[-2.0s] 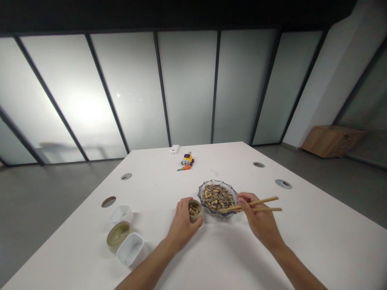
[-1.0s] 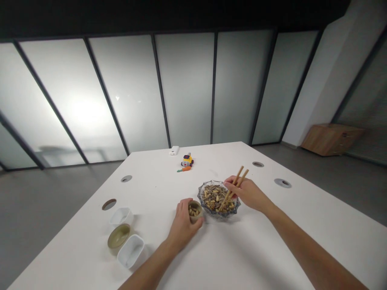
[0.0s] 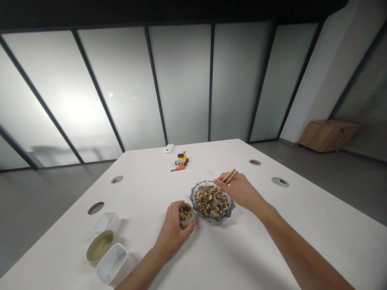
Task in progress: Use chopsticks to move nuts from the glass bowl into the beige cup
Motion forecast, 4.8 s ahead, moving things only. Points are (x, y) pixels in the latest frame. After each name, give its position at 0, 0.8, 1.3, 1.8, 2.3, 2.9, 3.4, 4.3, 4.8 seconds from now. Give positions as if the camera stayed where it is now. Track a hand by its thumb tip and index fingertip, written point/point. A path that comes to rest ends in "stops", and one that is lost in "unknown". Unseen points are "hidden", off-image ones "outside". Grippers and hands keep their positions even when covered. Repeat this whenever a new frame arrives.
right hand: (214, 179)/(216, 188) (218, 176)/(218, 183) (213, 178)/(218, 186) (215, 176)/(219, 184) (217, 177)/(219, 186) (216, 171)/(220, 181) (215, 176)/(219, 186) (216, 174)/(220, 184) (212, 179)/(216, 188)

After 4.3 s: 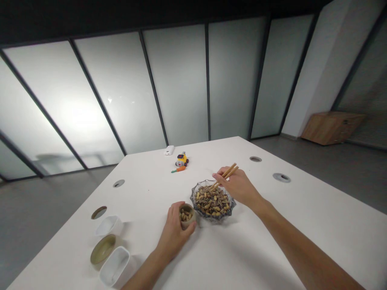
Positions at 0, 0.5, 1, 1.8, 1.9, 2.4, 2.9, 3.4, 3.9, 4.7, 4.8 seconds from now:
right hand: (213, 173)/(218, 183) (210, 178)/(214, 186) (209, 183)/(212, 188) (209, 183)/(211, 189) (210, 182)/(212, 187) (210, 173)/(213, 180) (213, 175)/(215, 182) stops

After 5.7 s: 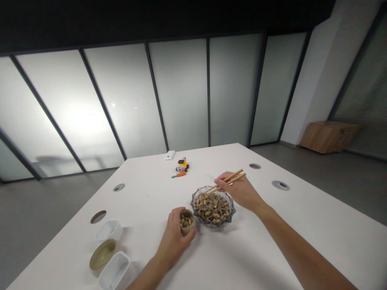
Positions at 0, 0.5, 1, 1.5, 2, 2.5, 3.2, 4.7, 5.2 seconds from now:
right hand: (212, 179)/(215, 185) (212, 183)/(213, 189) (212, 184)/(214, 191) (212, 182)/(214, 189) (212, 185)/(216, 193) (213, 182)/(215, 191) (213, 182)/(216, 191) (215, 182)/(217, 190) (209, 181)/(213, 187)

